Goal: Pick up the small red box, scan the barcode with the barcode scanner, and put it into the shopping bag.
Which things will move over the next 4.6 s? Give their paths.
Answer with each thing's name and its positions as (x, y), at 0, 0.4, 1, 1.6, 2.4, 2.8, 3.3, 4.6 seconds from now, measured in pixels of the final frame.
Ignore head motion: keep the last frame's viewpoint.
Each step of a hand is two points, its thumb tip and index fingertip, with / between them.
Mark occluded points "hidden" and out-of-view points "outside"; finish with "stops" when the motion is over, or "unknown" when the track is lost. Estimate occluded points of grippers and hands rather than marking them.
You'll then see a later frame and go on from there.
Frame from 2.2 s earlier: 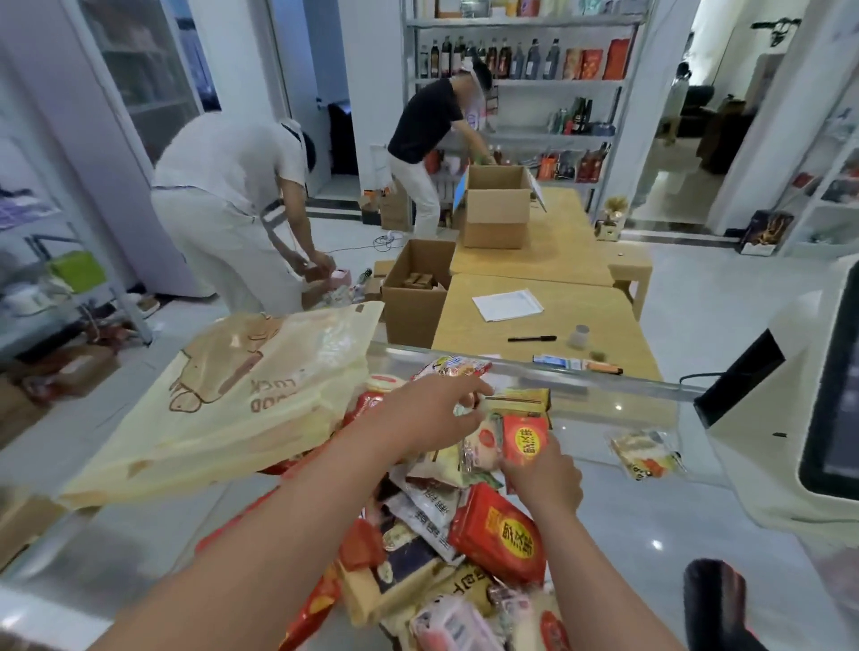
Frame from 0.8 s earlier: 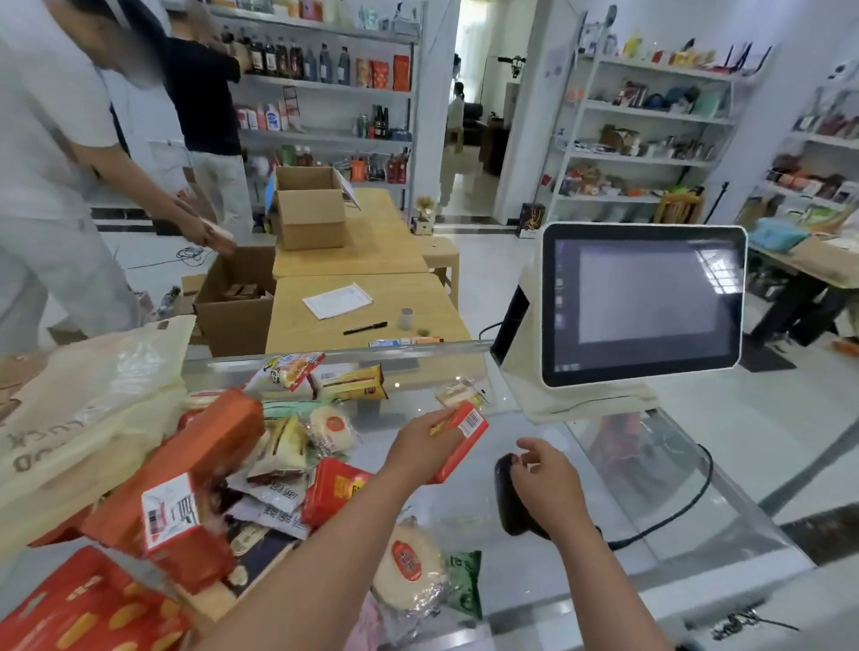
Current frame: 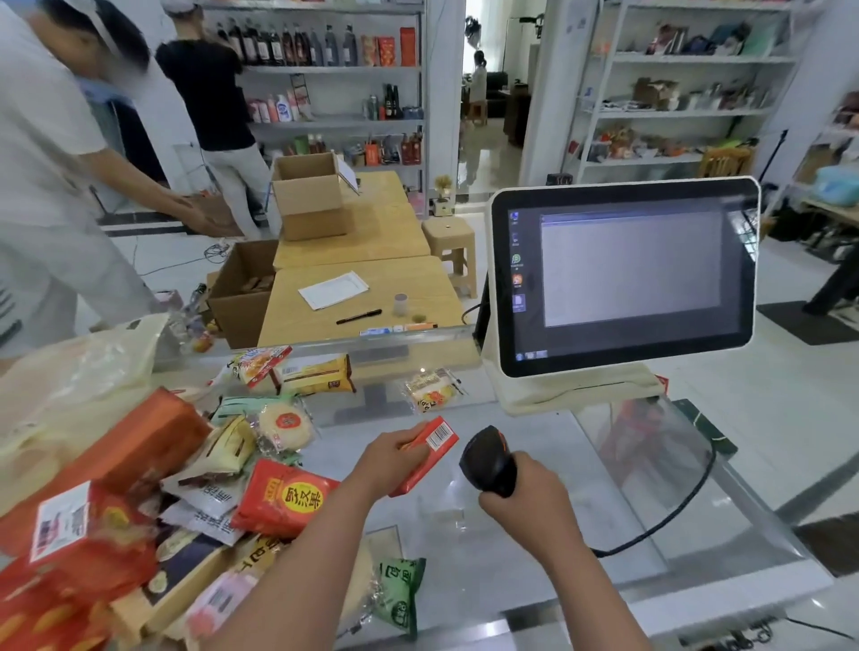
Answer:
small red box with yellow oval label: (425, 454) (429, 451) (427, 451) (432, 452) (336, 390) (147, 381) outside (55, 414)
black handheld barcode scanner: (494, 470) (500, 457) (497, 459) (475, 483) stops
pale yellow plastic shopping bag: (70, 400) (70, 400) (70, 400) (70, 400) (70, 400) (70, 400) outside outside
left hand: (426, 439)/(423, 418) (429, 435)/(427, 418) (429, 435)/(424, 421) (429, 439)/(428, 417) (321, 350)/(314, 340) outside outside outside
right hand: (489, 494)/(499, 479) (488, 480)/(493, 458) (490, 483)/(490, 457) (484, 515)/(478, 481) (316, 390)/(323, 379) (121, 381)/(140, 374) outside (0, 426)/(56, 418)

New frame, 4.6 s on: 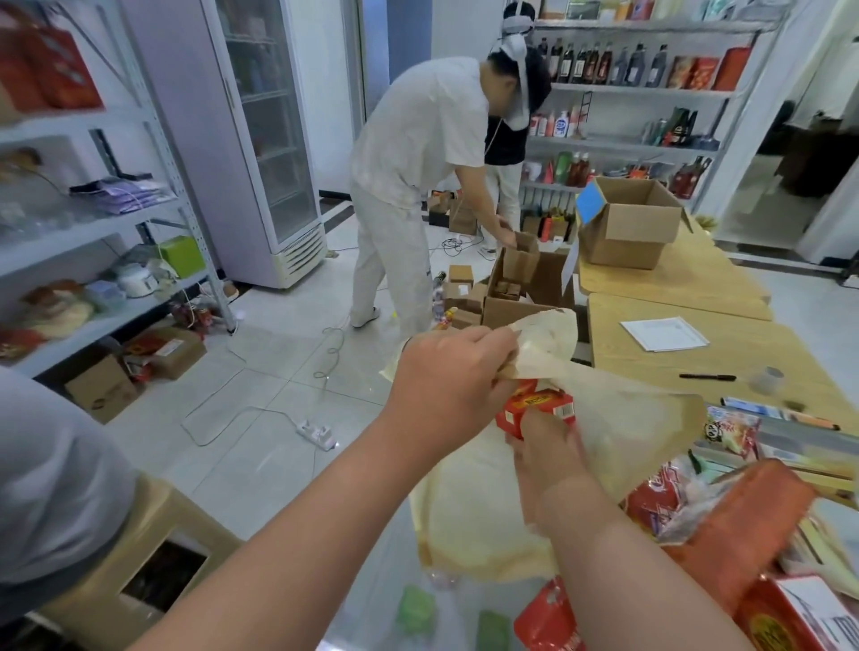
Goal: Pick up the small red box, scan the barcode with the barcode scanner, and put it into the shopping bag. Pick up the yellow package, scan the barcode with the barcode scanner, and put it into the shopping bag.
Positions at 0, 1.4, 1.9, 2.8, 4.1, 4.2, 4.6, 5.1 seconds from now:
small red box with yellow oval label: (536, 408) hidden (551, 418) stops
yellow snack package with brown ends: (824, 481) (824, 481) (795, 469) outside outside outside outside outside
pale yellow plastic shopping bag: (523, 450) (793, 456) stops
left hand: (508, 360)/(499, 362) outside outside/(850, 478) outside outside outside outside outside
right hand: (518, 410)/(530, 411) outside (824, 493)/(815, 448) outside outside outside outside outside

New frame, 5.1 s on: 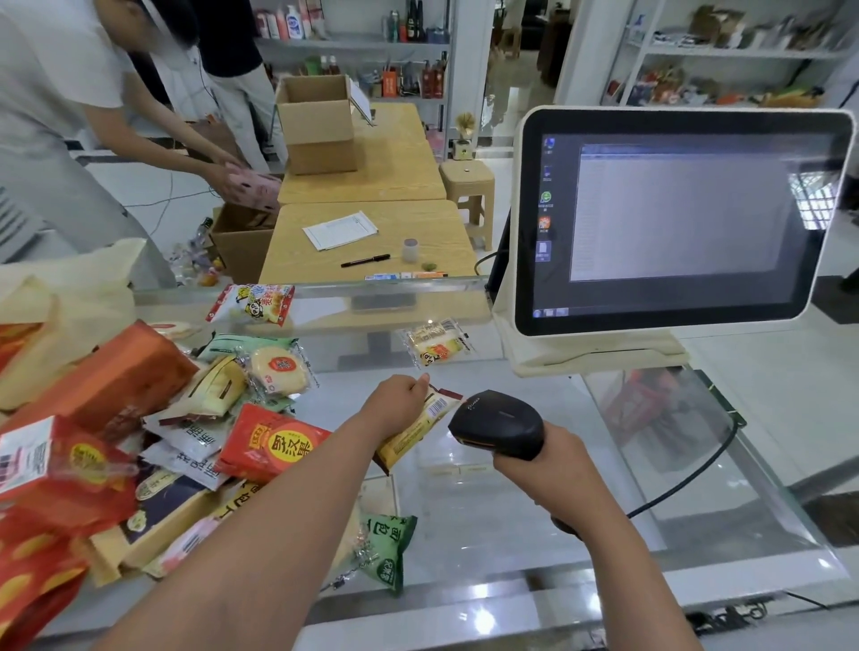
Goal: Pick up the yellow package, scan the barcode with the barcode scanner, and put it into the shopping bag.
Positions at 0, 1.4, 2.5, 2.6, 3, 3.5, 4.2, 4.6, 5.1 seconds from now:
yellow snack package with brown ends: (417, 427) (401, 390) outside outside outside hidden hidden hidden hidden
black handheld barcode scanner: (505, 432) (462, 443) hidden hidden hidden hidden hidden (471, 458) (471, 458)
pale yellow plastic shopping bag: (60, 315) (60, 315) outside outside outside outside (16, 395) outside outside
left hand: (428, 373)/(423, 407) (389, 334)/(409, 356) outside outside outside outside outside outside (222, 321)/(223, 346)
right hand: (503, 458)/(508, 457) (423, 409)/(448, 370) outside outside outside outside outside outside (259, 325)/(242, 316)

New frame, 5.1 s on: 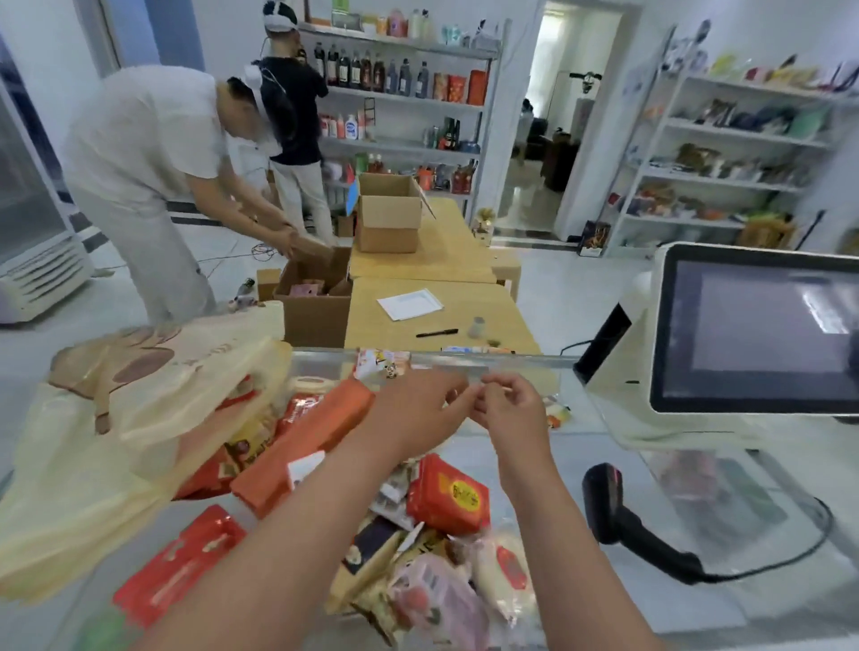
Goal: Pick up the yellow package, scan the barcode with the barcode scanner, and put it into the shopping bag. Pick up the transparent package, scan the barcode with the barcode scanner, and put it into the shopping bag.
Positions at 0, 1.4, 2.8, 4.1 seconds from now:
transparent package with round pastry: (554, 413) (499, 405) (526, 415) (516, 456)
black handheld barcode scanner: (621, 521) (621, 521) (621, 521) (664, 494)
left hand: (476, 382)/(461, 402) (519, 380)/(497, 388) (578, 413)/(567, 411) (555, 448)/(544, 448)
right hand: (487, 387)/(479, 380) (511, 422)/(526, 381) (603, 434)/(592, 450) (655, 518)/(671, 521)

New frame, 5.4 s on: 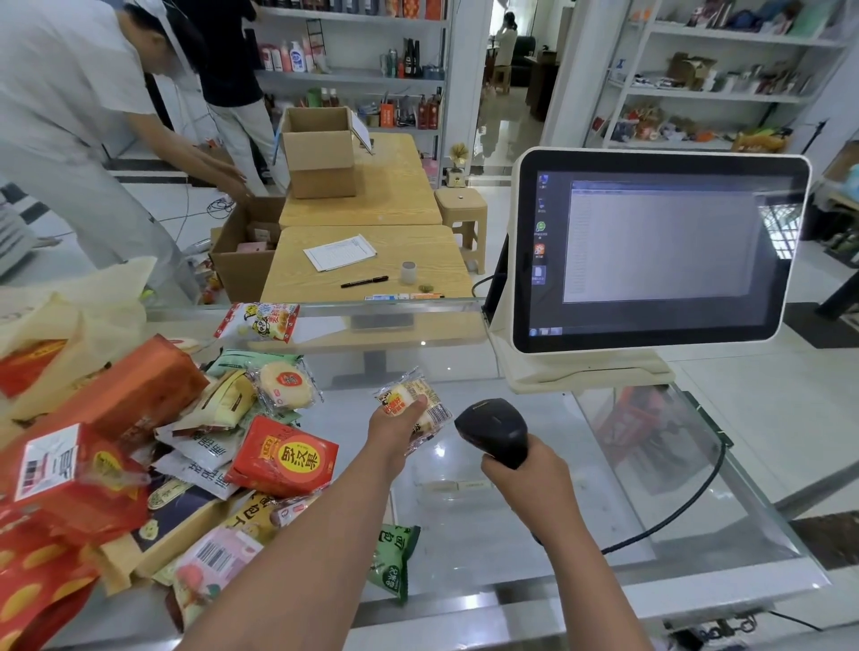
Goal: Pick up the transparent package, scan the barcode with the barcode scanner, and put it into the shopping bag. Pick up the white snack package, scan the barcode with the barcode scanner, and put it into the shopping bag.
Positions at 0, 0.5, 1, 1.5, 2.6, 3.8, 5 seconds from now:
transparent package with round pastry: (413, 408) (415, 405) (371, 337) (132, 298) outside hidden hidden
white snack package with red edges: (258, 321) (258, 321) (258, 321) (258, 321) (258, 321) (258, 321) (250, 293)
black handheld barcode scanner: (498, 438) (472, 450) (480, 432) stops
pale yellow plastic shopping bag: (64, 333) (64, 333) (64, 333) (64, 333) outside outside outside
left hand: (426, 400)/(420, 398) (413, 386)/(418, 396) (309, 296)/(374, 325) (17, 368)/outside outside (35, 266)/(61, 277) (212, 274)/(228, 303)
right hand: (487, 459)/(497, 460) (461, 480)/(481, 441) (334, 356)/(356, 326) (130, 317)/(121, 298) outside (109, 279)/(77, 272) (262, 297)/(260, 296)

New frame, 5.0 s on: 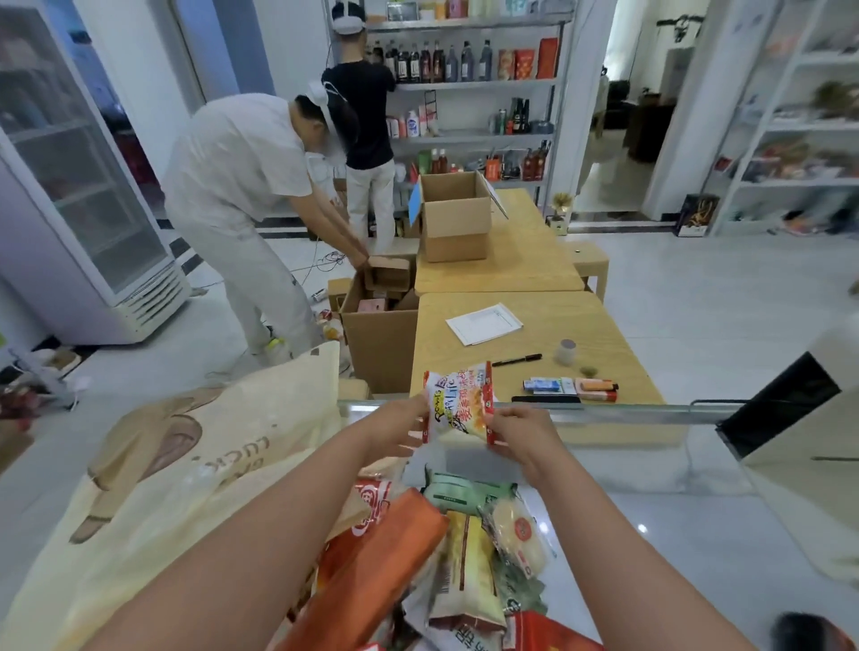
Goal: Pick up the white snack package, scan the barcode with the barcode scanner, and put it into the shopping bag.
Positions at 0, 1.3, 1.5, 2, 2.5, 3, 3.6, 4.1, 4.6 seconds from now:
white snack package with red edges: (459, 404) (662, 473) (729, 525) (745, 573) (737, 580) (709, 587) (682, 584) stops
black handheld barcode scanner: (808, 634) (808, 634) (808, 634) (808, 634) (808, 634) outside outside outside outside
left hand: (430, 386)/(433, 413) (650, 441)/(661, 446) (721, 490)/(741, 499) (763, 559)/(749, 548) (778, 593)/(744, 575) (745, 597)/(712, 576) (724, 596)/(678, 573) (721, 597)/(675, 573) (717, 596)/(676, 572)
right hand: (483, 416)/(485, 417) (678, 566)/(683, 596) (767, 619)/outside outside outside outside outside outside outside

